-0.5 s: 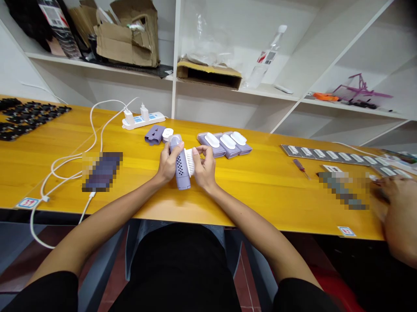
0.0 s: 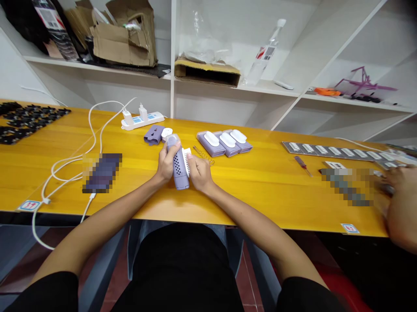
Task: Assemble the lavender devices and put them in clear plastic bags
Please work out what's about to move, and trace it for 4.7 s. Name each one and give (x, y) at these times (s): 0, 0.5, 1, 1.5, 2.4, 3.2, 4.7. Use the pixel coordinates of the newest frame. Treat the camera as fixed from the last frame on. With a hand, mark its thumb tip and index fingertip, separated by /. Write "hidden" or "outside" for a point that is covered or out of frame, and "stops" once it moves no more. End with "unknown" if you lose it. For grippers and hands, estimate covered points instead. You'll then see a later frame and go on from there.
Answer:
left hand: (180, 141)/(179, 148) (179, 141)/(179, 148) (184, 141)/(178, 150) (183, 141)/(180, 147) (186, 143)/(182, 150) (176, 139)/(178, 146) (172, 151)/(174, 144)
right hand: (187, 155)/(192, 170) (187, 157)/(192, 169) (188, 159)/(192, 170) (188, 157)/(194, 169) (190, 156)/(194, 167) (202, 159)/(205, 155) (201, 156)/(202, 155)

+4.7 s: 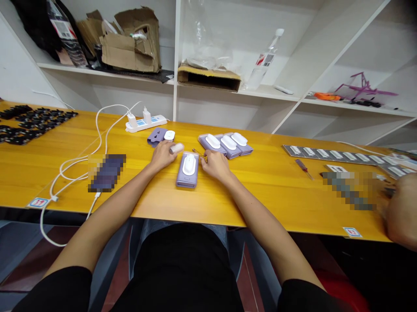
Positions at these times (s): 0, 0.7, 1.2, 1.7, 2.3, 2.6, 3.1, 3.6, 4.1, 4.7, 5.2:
lavender slotted device shell: (156, 136) (156, 136) (158, 135) (157, 137) (155, 142) (154, 145) (151, 152) stops
left hand: (175, 153)/(177, 146) (175, 148)/(175, 143) (166, 144)/(165, 137) (161, 145)/(161, 146) (167, 154)/(160, 143) (169, 153)/(161, 148) (176, 154)/(181, 148) (178, 156)/(178, 154) (177, 150)/(177, 145) (176, 156)/(179, 146) (174, 154)/(176, 142)

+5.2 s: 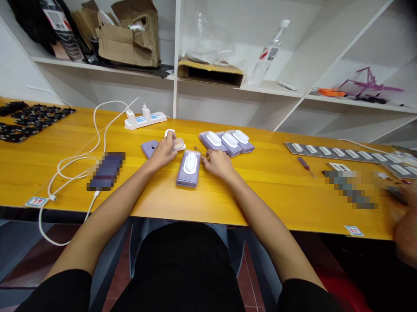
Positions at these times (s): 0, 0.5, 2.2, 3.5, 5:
lavender slotted device shell: (150, 149) (150, 149) (175, 141) (188, 142) (177, 135)
white cylindrical roller: (180, 147) (199, 147) (200, 151) (208, 155) (206, 143)
left hand: (174, 152)/(177, 140) (192, 152)/(182, 137) (180, 139)/(177, 126) (166, 130)/(194, 148) (174, 128)/(170, 132)
right hand: (204, 157)/(206, 157) (202, 143)/(203, 140) (192, 158)/(197, 143) (199, 154)/(201, 138) (206, 143)/(207, 142)

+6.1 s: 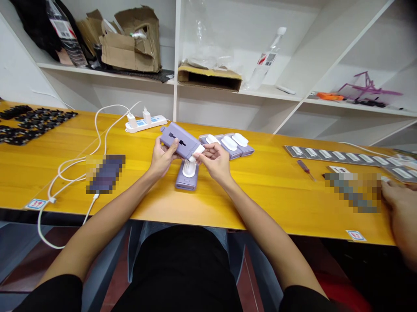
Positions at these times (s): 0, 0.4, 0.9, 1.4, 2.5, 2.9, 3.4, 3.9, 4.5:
left hand: (179, 138)/(169, 138) (179, 138)/(168, 137) (180, 140)/(171, 138) (179, 141)/(170, 138) (179, 139)/(172, 140) (179, 139)/(175, 140) (180, 137)/(176, 140) (179, 137)/(175, 140) (180, 142)/(181, 141)
right hand: (193, 154)/(204, 149) (193, 153)/(201, 147) (195, 150)/(196, 141) (193, 151)/(194, 142) (193, 150)/(195, 144) (195, 150)/(199, 135) (184, 162)/(197, 137) (186, 163)/(197, 143) (187, 158)/(198, 140)

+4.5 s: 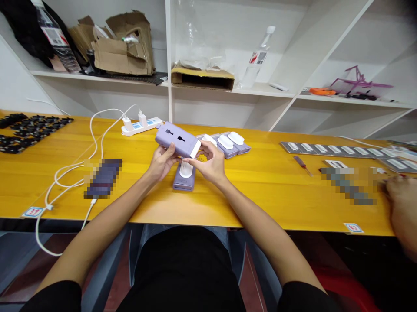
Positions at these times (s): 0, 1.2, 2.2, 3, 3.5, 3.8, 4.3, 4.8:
lavender slotted device shell: (177, 140) (164, 141) hidden (145, 142) (138, 146) stops
white cylindrical roller: (195, 149) hidden hidden (130, 151) stops
white oval brush: hidden hidden (165, 139) (165, 139) (165, 139) (164, 146) (157, 137) (159, 145)
thin metal spring piece: hidden hidden (217, 146) (207, 163) (206, 165) (206, 165) (207, 168) (211, 179)
left hand: (175, 143)/(177, 143) (177, 151)/(163, 137) unknown
right hand: (184, 159)/(194, 141) (201, 162)/(198, 157) (210, 142)/(213, 142) (206, 145)/(210, 143) (204, 145)/(208, 144) (204, 146)/(208, 145) (203, 148)/(206, 147) (198, 159)/(203, 157)

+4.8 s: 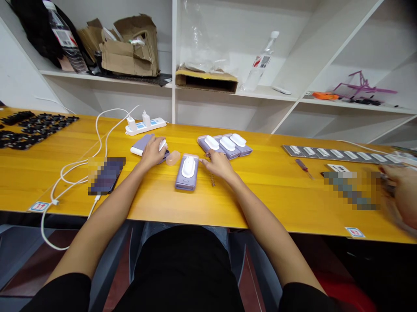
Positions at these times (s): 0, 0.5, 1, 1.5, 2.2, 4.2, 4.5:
white oval brush: (162, 145) (161, 138) (154, 141) (170, 152) stops
lavender oval end cap: (166, 155) (166, 155) (166, 155) (166, 155) (164, 155) (172, 144) (172, 144)
left hand: (166, 146)/(166, 139) (166, 141)/(166, 129) (162, 139)/(152, 134) (169, 149)/(165, 148) (168, 160)/(165, 151) (168, 166)/(160, 162) (166, 165)/(162, 162)

